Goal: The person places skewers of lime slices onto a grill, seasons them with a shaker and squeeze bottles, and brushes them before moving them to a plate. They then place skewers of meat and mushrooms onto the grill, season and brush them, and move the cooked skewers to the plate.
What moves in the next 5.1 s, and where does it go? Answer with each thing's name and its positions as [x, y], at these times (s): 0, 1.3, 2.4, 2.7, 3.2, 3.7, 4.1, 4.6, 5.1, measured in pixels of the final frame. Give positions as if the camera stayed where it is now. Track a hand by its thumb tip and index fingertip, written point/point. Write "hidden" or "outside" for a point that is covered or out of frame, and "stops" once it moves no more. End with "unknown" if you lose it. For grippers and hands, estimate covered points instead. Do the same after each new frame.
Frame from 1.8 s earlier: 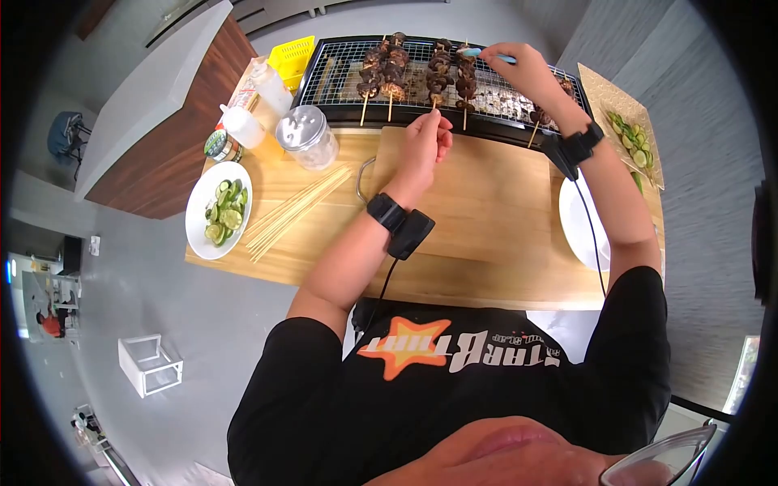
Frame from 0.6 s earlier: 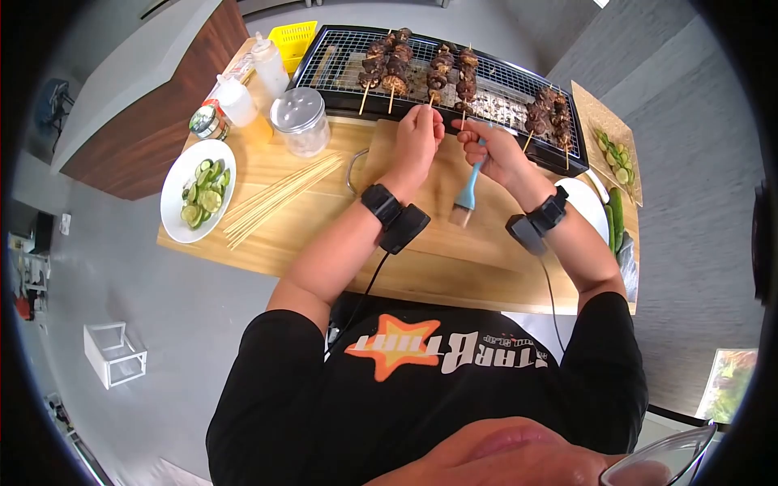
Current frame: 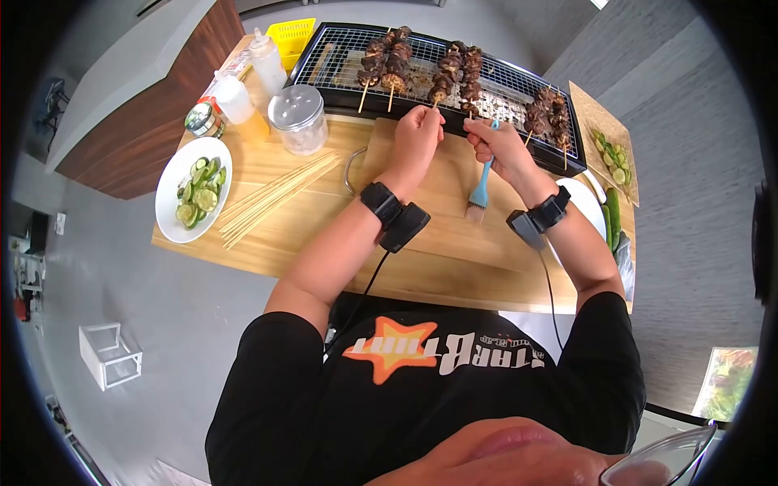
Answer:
light blue basting brush: [484, 180] [514, 183] [499, 97] [543, 84] [564, 116] [582, 162] [532, 216] [526, 196] [517, 192]
meat and mushroom skewer: [539, 113] [539, 113] [539, 113] [539, 113] [539, 113] [539, 113] [539, 113] [530, 89] [510, 91]
right hand: [469, 121]/[466, 129] [494, 115]/[480, 146] [511, 72]/[513, 96] [552, 68]/[550, 86] [575, 93]/[576, 110] [605, 111]/[590, 141] [539, 147]/[526, 153] [529, 132]/[519, 135] [511, 131]/[501, 138]

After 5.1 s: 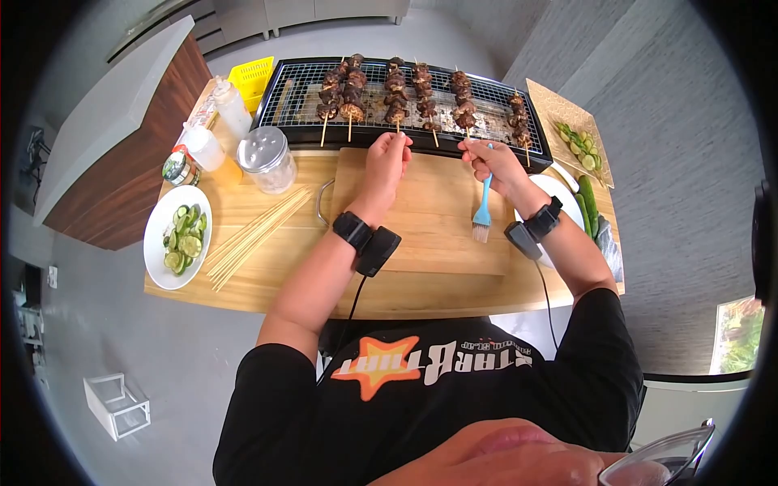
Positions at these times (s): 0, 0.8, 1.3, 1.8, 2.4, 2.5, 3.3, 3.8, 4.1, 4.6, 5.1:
light blue basting brush: [485, 198] hidden hidden hidden [555, 111] [556, 107] [521, 108] [520, 109] [518, 95] [542, 95] [566, 184]
meat and mushroom skewer: [519, 122] [519, 122] [518, 115] [493, 110] stops
right hand: [469, 140]/[462, 148] [533, 151]/[541, 158] [528, 142]/[530, 147] [501, 140]/[506, 144] [558, 71]/[557, 83] [559, 69]/[560, 81] [529, 83]/[535, 105] [530, 91]/[532, 106] [530, 83]/[532, 96] [553, 94]/[552, 92] [502, 152]/[512, 155]

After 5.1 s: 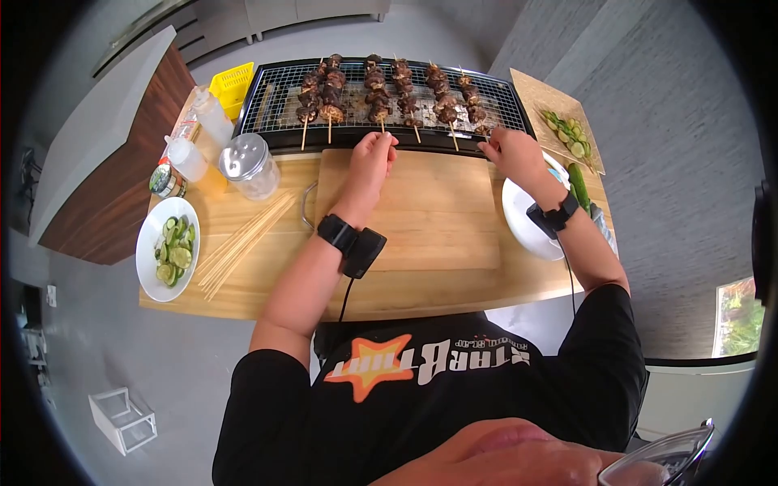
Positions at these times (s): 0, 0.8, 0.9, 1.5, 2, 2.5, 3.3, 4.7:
light blue basting brush: [554, 174] [543, 126] [541, 119] [528, 81] [499, 83] [516, 108] [469, 66] [438, 96]
right hand: [486, 145]/[497, 147] [488, 135]/[494, 143] [487, 132]/[496, 141] [525, 50]/[528, 59] [502, 67]/[508, 75] [519, 78]/[527, 94] [474, 56]/[479, 59] [440, 83]/[442, 84]

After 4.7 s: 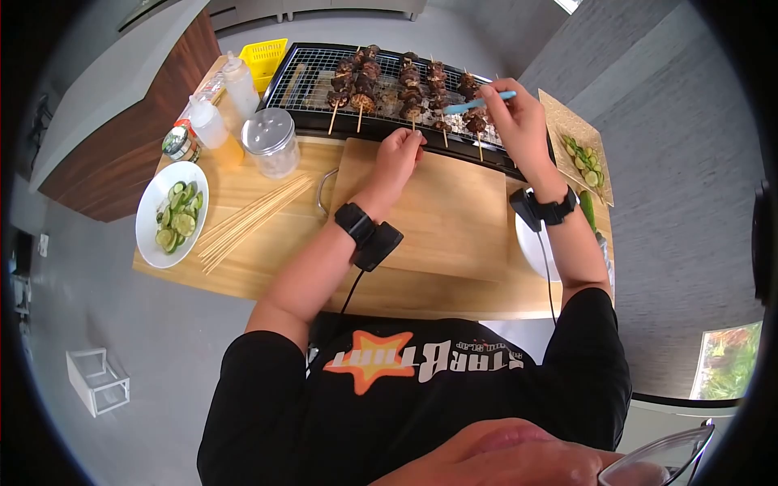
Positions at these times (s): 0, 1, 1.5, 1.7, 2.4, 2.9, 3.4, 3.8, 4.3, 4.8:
light blue basting brush: [472, 104] [489, 227] stops
meat and mushroom skewer: [411, 89] [435, 94] [433, 90] [428, 89] [419, 88] [435, 93] [431, 92] [427, 90] [429, 93] [435, 95]
meat and mushroom skewer: [473, 104] [473, 104] [473, 104] [473, 104] [473, 104] [473, 104] [473, 104] [473, 105] [531, 170] [555, 230]
meat and mushroom skewer: [507, 118] [507, 118] [505, 115] [504, 116] [565, 180] [563, 230] stops
left hand: [419, 132]/[423, 145] [439, 140]/[424, 162] [427, 134]/[419, 161] [429, 135]/[417, 152] [424, 136]/[421, 142] [430, 136]/[428, 145] [431, 137]/[429, 148] [431, 137]/[429, 148] stops
right hand: [481, 93]/[482, 93] [511, 256]/[511, 252] [518, 160]/[518, 168] [511, 152]/[513, 170] [580, 241]/[576, 246] [575, 280]/[576, 285] [538, 226]/[537, 232] [478, 151]/[480, 163] [546, 245]/[543, 250] [561, 287]/[562, 291]

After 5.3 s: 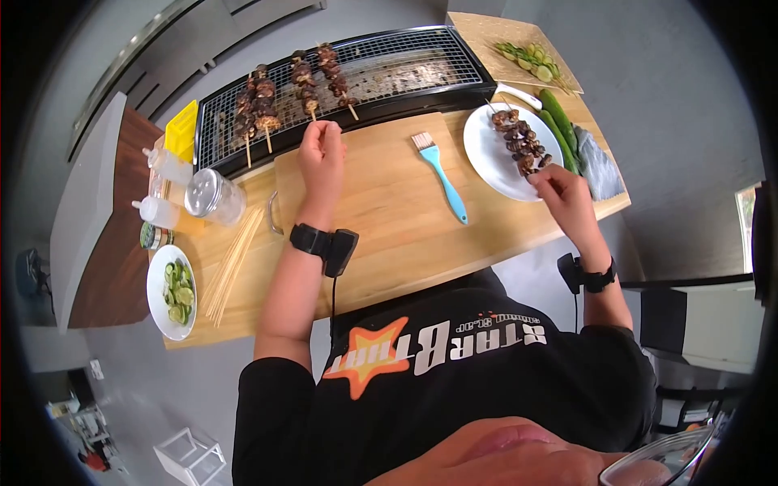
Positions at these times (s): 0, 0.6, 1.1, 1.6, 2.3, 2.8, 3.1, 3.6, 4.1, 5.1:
meat and mushroom skewer: [304, 85] [305, 84] [306, 85] [305, 83] [303, 83] [367, 85] [453, 124] [490, 156] [501, 153] [494, 152]
meat and mushroom skewer: [334, 75] [334, 76] [349, 74] [529, 87] [546, 136] stops
left hand: [335, 124]/[339, 132] [309, 123]/[310, 131] [317, 122]/[323, 129] [321, 123]/[329, 131] [318, 120]/[332, 129] [401, 150]/[410, 161] [456, 189]/[462, 204] [497, 214]/[501, 233] [534, 211]/[533, 228] [412, 168]/[414, 183]
right hand: [532, 182]/[537, 188] [347, 114]/[346, 123] [373, 105]/[364, 121] [574, 149]/[564, 165] [582, 191]/[580, 195] [586, 187]/[578, 192] [586, 187]/[579, 192] [585, 187]/[580, 193] [586, 188]/[582, 194] [557, 236]/[553, 246]

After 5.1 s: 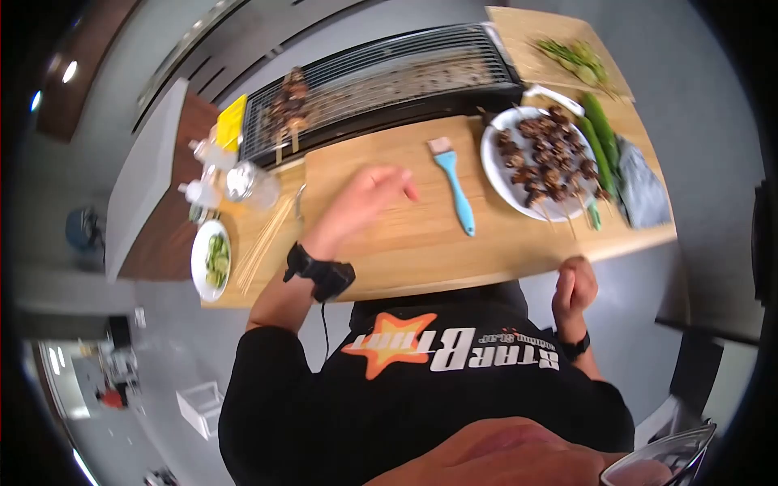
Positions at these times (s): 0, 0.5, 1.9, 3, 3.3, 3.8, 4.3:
meat and mushroom skewer: [280, 109] [280, 109] [280, 109] [280, 110] [312, 88] [484, 116] [533, 157]
meat and mushroom skewer: [297, 103] [297, 103] [566, 161] stops
left hand: [405, 177]/[412, 190] [303, 134]/[299, 145] [445, 217]/[445, 227] [283, 142]/[280, 146] [319, 132]/[325, 136] [485, 196]/[486, 202] [536, 232]/[532, 233]
right hand: [567, 265]/[563, 275] [541, 265]/[541, 270] [586, 221]/[586, 223] [627, 226]/[612, 232] [615, 230]/[601, 232] [498, 237]/[503, 228] [536, 252]/[539, 257]

